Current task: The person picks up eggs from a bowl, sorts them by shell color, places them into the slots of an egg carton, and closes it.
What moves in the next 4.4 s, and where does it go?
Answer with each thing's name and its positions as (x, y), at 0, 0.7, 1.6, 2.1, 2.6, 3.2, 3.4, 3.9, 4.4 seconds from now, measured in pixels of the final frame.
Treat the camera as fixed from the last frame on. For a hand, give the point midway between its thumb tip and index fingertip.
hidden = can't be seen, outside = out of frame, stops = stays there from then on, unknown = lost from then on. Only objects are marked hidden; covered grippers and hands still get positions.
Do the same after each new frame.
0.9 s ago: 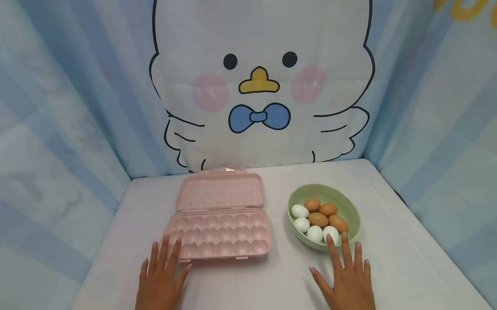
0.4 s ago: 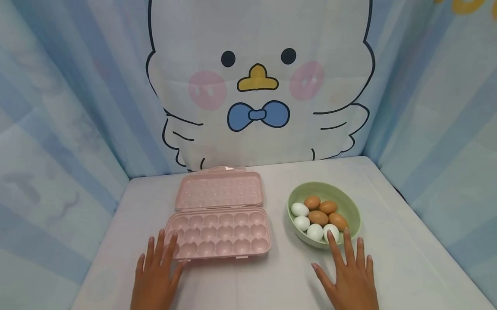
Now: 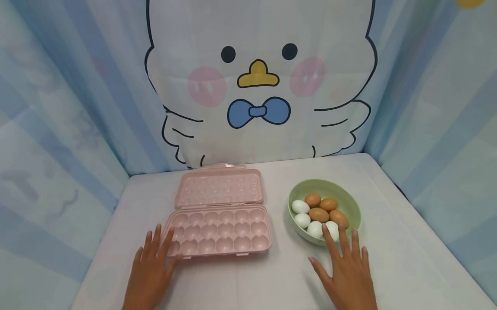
white egg: (301, 207) (301, 207) (301, 207) (297, 207) (297, 205) (289, 193) (281, 195) (260, 206) (260, 207)
left hand: (179, 242) (177, 225) (180, 227) (183, 229) stops
right hand: (316, 240) (311, 203) (300, 202) (297, 205) (297, 204) (288, 191) (281, 193) (262, 204) (260, 205)

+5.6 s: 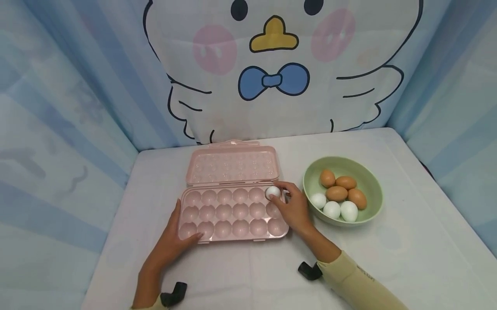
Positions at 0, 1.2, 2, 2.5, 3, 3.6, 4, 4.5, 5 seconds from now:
white egg: (318, 201) (318, 201) (318, 201) (318, 201) (317, 200) (317, 199) (315, 197) (316, 192) (316, 185)
right hand: (273, 190) (302, 184) (327, 196) (323, 198) (316, 200) (315, 199) (314, 196) (314, 189) (315, 183)

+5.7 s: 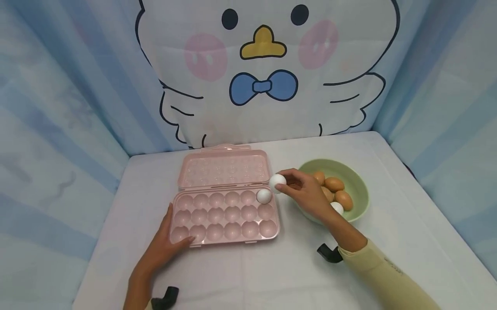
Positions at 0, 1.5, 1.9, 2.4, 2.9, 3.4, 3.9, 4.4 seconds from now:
white egg: (277, 183) (248, 190) (246, 195) stops
right hand: (277, 181) (247, 189) (245, 194) (246, 194) (246, 194) (249, 190) (265, 184) (314, 185)

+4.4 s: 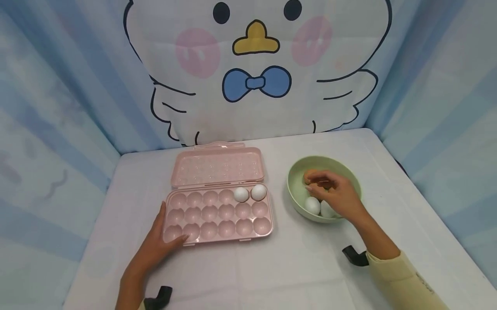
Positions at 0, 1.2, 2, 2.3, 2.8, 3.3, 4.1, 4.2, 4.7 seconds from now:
white egg: (312, 206) (310, 206) (306, 200) (307, 196) (303, 187) (290, 177) (250, 181) (246, 181) (235, 185)
right hand: (308, 182) (312, 205) (306, 200) (306, 197) (304, 189) (291, 179) (253, 182) (249, 183) (237, 185)

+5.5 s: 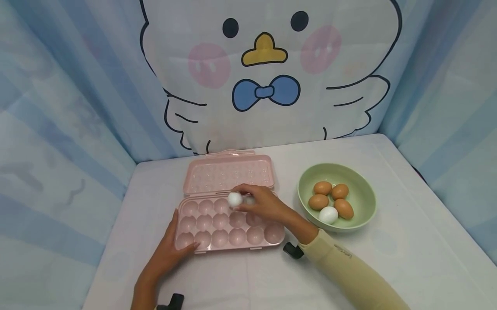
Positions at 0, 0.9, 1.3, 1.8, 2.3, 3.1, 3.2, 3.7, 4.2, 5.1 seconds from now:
right hand: (235, 201) (238, 200) (238, 199) (240, 197) (274, 185) (332, 197) (335, 198) (333, 206) (329, 212) (323, 217)

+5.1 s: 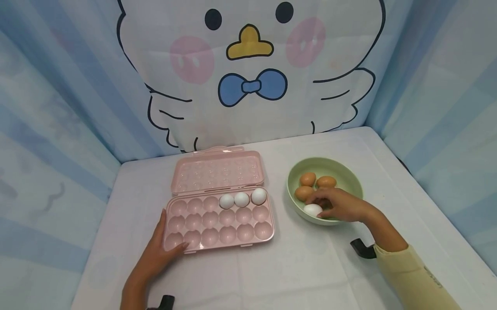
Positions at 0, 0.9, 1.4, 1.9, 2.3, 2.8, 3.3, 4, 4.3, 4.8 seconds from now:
white egg: (312, 210) (302, 186) (274, 176) (237, 186) (213, 196) (208, 202) stops
right hand: (312, 211) (302, 188) (273, 176) (236, 186) (215, 197) (209, 202) (212, 202) (220, 191) (251, 182) (300, 192)

